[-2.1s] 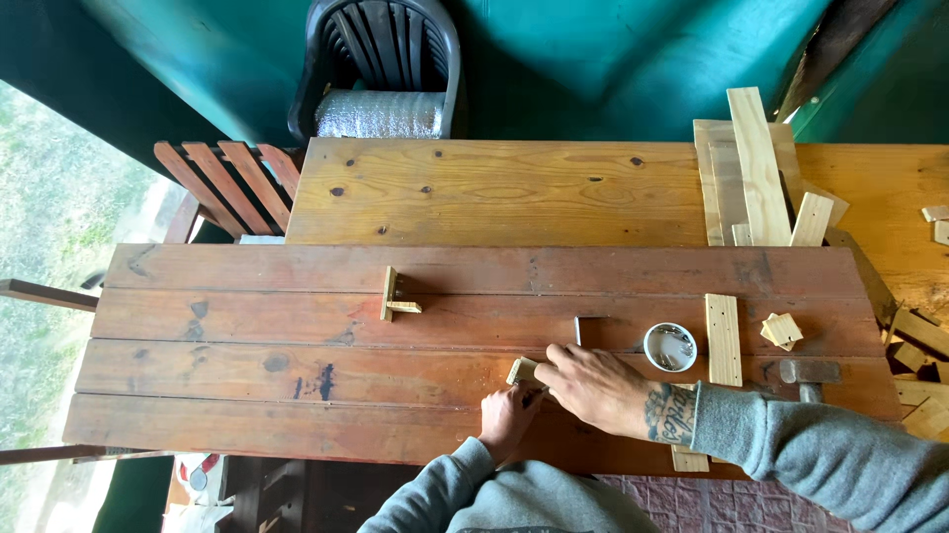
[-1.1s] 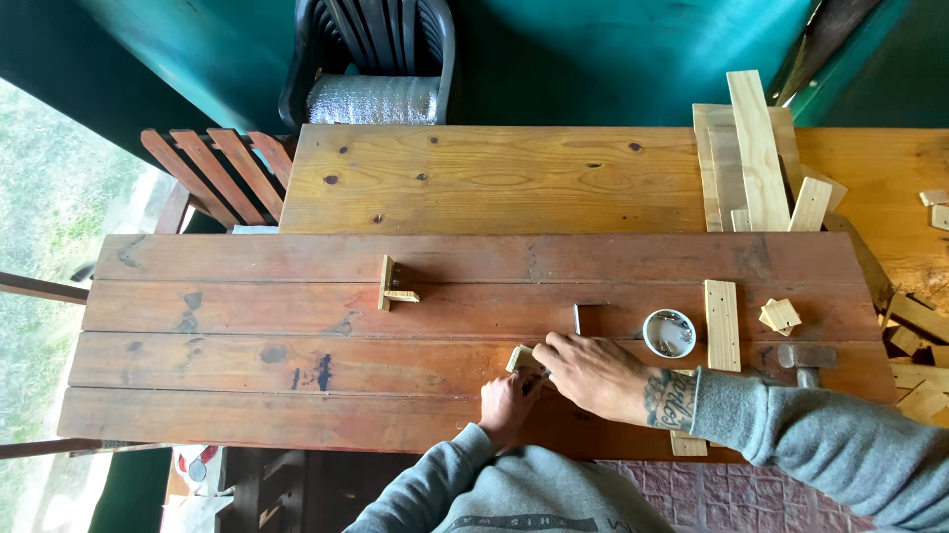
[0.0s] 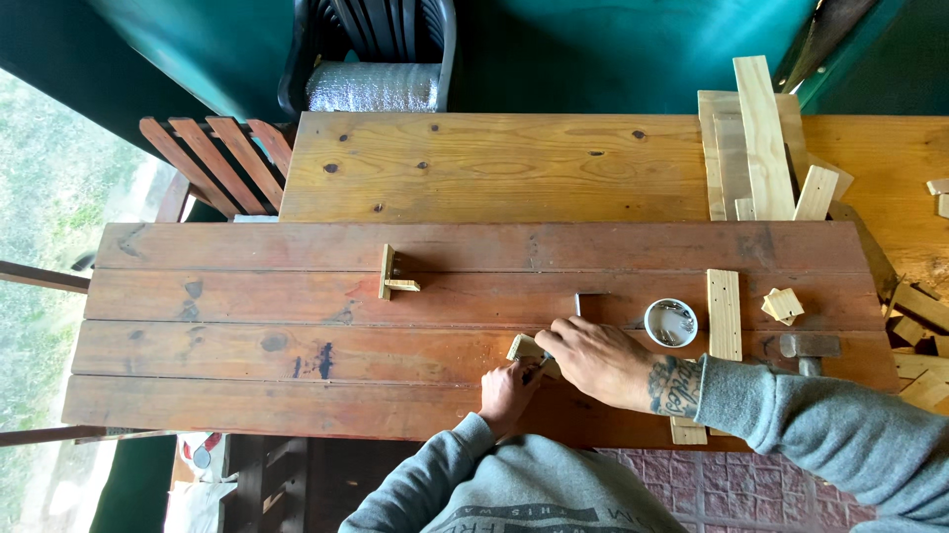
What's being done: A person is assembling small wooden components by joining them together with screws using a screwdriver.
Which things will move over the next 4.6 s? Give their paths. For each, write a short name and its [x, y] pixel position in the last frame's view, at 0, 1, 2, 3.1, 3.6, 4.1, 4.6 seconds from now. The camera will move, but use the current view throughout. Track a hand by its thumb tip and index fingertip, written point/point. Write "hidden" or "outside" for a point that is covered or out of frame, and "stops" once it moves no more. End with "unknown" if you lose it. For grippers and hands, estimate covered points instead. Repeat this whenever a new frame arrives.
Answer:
left hand: [546, 369]/[533, 367] [544, 370]/[534, 369] [544, 374]/[536, 368] [546, 372]/[536, 367] [544, 374]/[538, 367] [542, 376]/[534, 362] [522, 374]/[497, 357]
right hand: [559, 354]/[550, 347] [565, 353]/[550, 353] [554, 374]/[549, 363] [573, 361]/[559, 363] [576, 362]/[562, 364] [570, 363]/[562, 362] [558, 358]/[554, 353]

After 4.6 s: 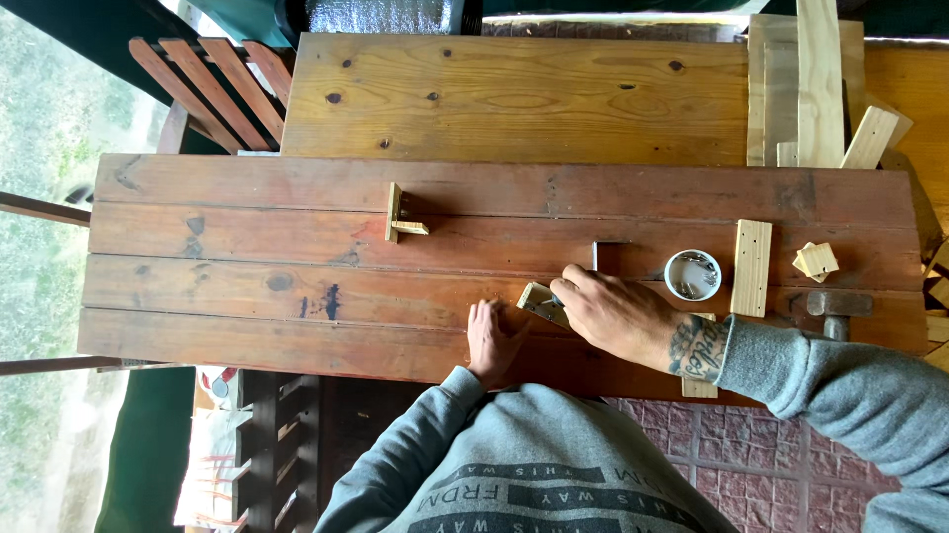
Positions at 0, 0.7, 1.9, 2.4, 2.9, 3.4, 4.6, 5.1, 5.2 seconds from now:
screwdriver with green and black handle: [555, 303] [543, 307] [534, 312] [539, 308] [533, 310] hidden hidden hidden hidden
small wooden assembly with metal bracket: [541, 303] [536, 300] [526, 305] stops
left hand: [531, 321]/[506, 304] [543, 321]/[535, 274] [546, 325]/[528, 300] stops
right hand: [571, 308]/[568, 302] [566, 311]/[561, 310] [559, 306]/[558, 310] [545, 300]/[562, 284] [546, 305]/[561, 303] [543, 319]/[554, 313] [527, 319]/[540, 303] [531, 324]/[539, 310] [535, 326]/[539, 314]

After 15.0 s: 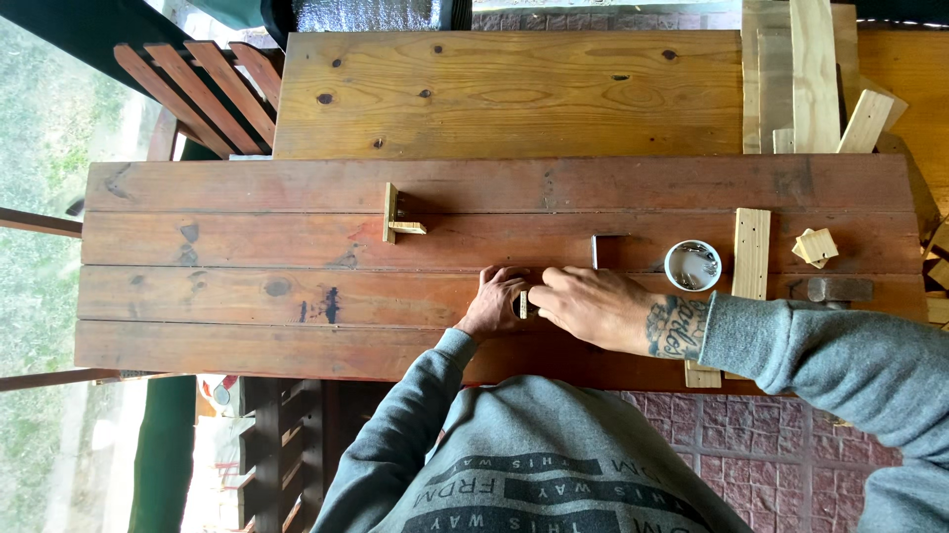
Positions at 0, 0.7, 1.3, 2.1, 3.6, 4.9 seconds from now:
screwdriver with green and black handle: [535, 309] [555, 293] [574, 276] [580, 304] [617, 303] [612, 311]
small wooden assembly with metal bracket: [525, 305] [525, 303] [547, 301] stops
right hand: [540, 311]/[551, 306] [553, 305]/[549, 314] [568, 281]/[563, 256] [574, 320]/[571, 285] [673, 274]/[670, 276] [671, 288]/[668, 295]

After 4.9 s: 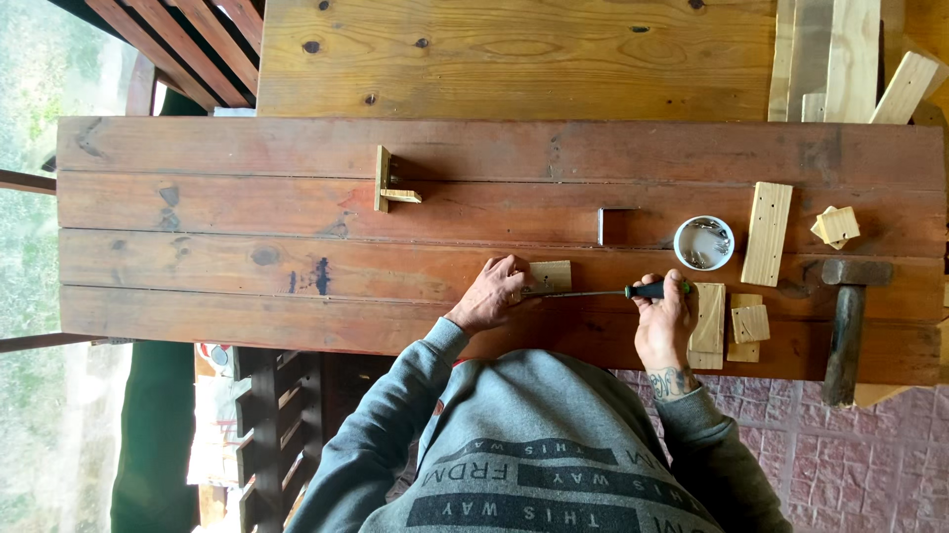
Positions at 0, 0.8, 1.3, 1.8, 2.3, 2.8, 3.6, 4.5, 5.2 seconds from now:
left hand: [541, 308]/[528, 287] [533, 301]/[517, 286] [534, 299]/[517, 284] [535, 298]/[519, 284] [528, 297]/[520, 283] [532, 295]/[516, 285] [534, 301]/[519, 286] [525, 297]/[520, 287] [525, 297]/[519, 287]
right hand: [679, 270]/[676, 277] [650, 297]/[646, 306] [630, 308]/[625, 302] [626, 311]/[621, 294] [625, 308]/[624, 288] [630, 309]/[623, 295] [636, 304]/[624, 293] [639, 309]/[625, 294] [640, 310]/[632, 291]

